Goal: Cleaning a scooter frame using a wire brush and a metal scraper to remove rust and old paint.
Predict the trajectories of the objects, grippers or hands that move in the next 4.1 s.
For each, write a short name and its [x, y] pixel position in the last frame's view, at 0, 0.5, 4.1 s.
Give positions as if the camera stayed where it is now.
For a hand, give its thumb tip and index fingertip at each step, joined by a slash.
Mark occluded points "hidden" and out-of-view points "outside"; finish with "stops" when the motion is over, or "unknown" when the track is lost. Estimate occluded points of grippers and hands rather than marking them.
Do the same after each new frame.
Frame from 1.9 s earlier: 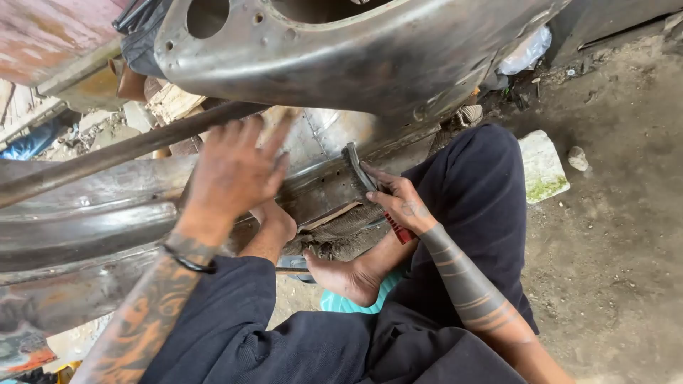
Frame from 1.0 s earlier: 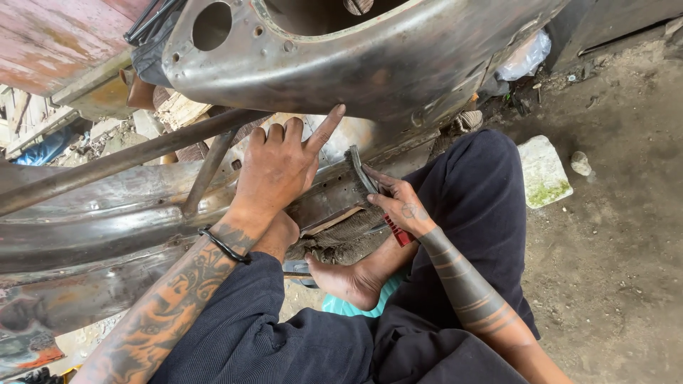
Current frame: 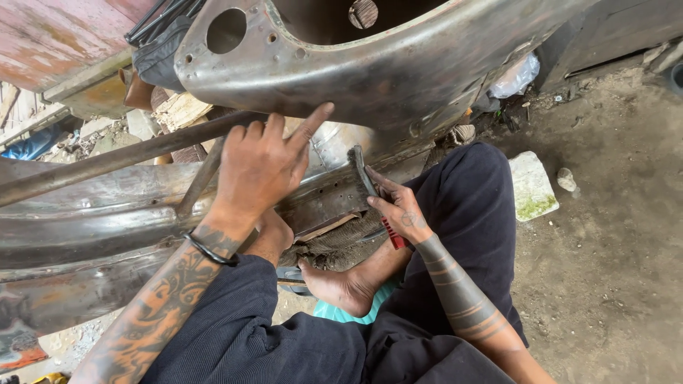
wire brush with red handle: [376, 198] [383, 200] [378, 138]
left hand: [304, 142]/[330, 101] [255, 121]/[225, 64] [173, 149]/[145, 145]
right hand: [366, 194]/[363, 163] [375, 204]/[380, 179] [368, 138]/[365, 117]

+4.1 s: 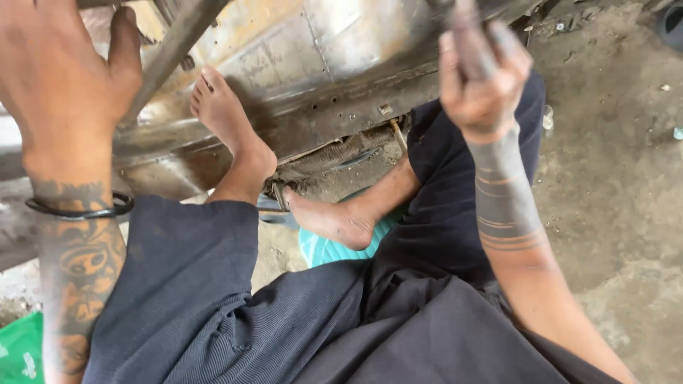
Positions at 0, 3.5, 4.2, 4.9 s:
wire brush with red handle: [467, 37] hidden outside outside

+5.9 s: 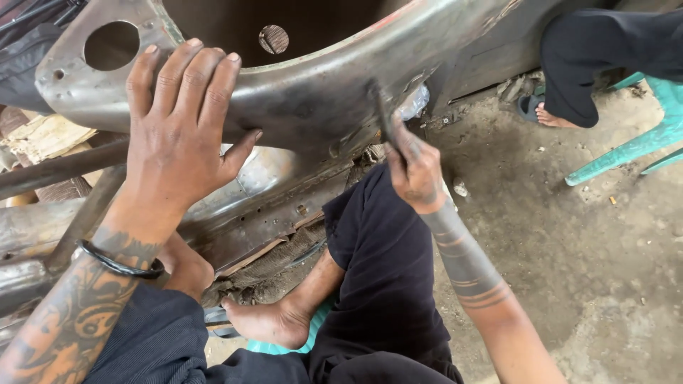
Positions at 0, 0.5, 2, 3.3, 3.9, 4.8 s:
wire brush with red handle: [391, 133] [393, 132] [426, 113] [379, 133] [368, 144] [425, 97]
right hand: [392, 139]/[398, 110] [391, 136]/[392, 118] [412, 122]/[431, 104] [381, 138]/[377, 120] [377, 144]/[380, 120] [410, 113]/[439, 79]

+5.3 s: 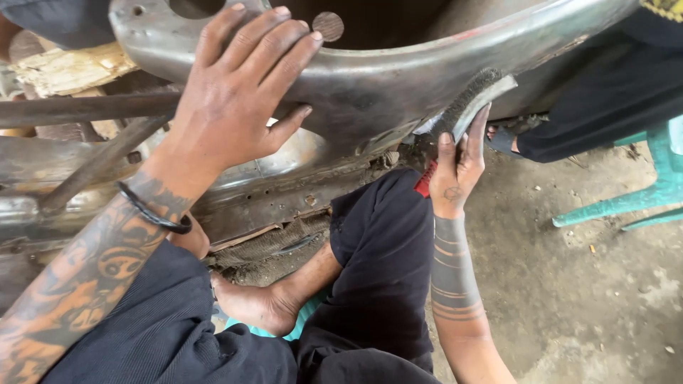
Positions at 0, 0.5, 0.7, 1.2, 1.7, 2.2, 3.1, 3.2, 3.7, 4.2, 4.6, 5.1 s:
wire brush with red handle: [459, 126] [461, 127] [459, 127] [460, 129] [457, 127] [454, 133] [480, 92] [531, 55] [407, 132] [435, 110] [533, 48] [448, 118]
right hand: [447, 132]/[490, 109] [450, 135]/[492, 112] [451, 137]/[491, 111] [449, 137]/[490, 112] [448, 137]/[491, 112] [459, 144]/[486, 114] [475, 99]/[520, 65] [523, 72]/[579, 36] [406, 146]/[436, 121] [429, 124]/[471, 94] [527, 60]/[592, 21] [446, 127]/[484, 98]

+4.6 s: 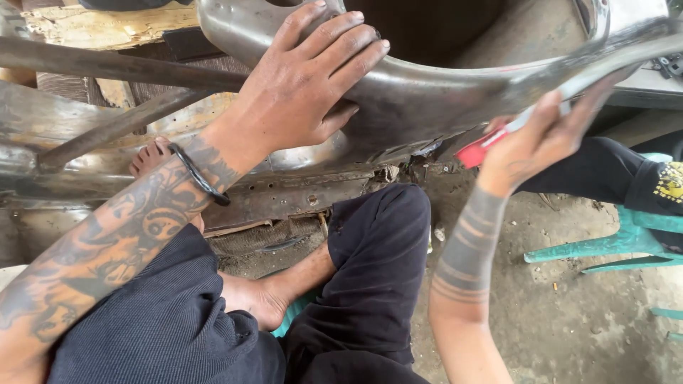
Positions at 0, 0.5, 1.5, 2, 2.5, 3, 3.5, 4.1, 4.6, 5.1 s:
wire brush with red handle: [560, 91] [470, 140] [599, 83] [554, 108] [479, 148] [453, 156] [425, 161] [475, 146] [476, 135] [476, 139]
right hand: [554, 100]/[612, 78] [468, 148]/[506, 128] [624, 76]/[679, 62] [553, 114]/[599, 100] [489, 142]/[512, 132] [461, 150]/[487, 141] [425, 168]/[451, 154] [489, 143]/[484, 135] [474, 142]/[511, 128] [474, 144]/[513, 128]

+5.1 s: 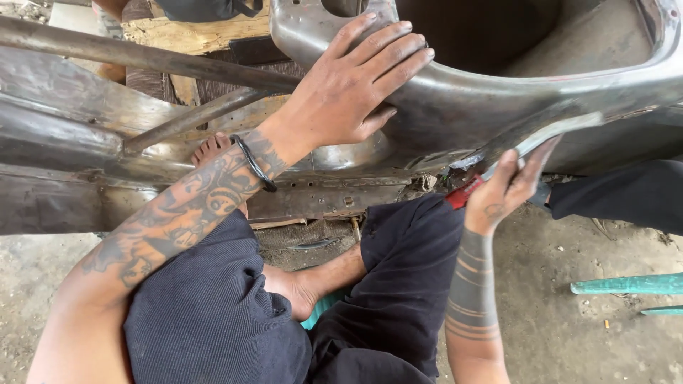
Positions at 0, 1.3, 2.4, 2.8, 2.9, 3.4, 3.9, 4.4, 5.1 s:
wire brush with red handle: [520, 147] [550, 134] [553, 136] [557, 129] [557, 128] [559, 128] [545, 125] [540, 127] [564, 102]
right hand: [518, 152]/[562, 138] [544, 139]/[592, 124] [547, 140]/[593, 127] [553, 135]/[600, 122] [556, 135]/[602, 122] [556, 135]/[602, 122] [541, 135]/[587, 117] [548, 130]/[593, 109] [557, 113]/[610, 86]

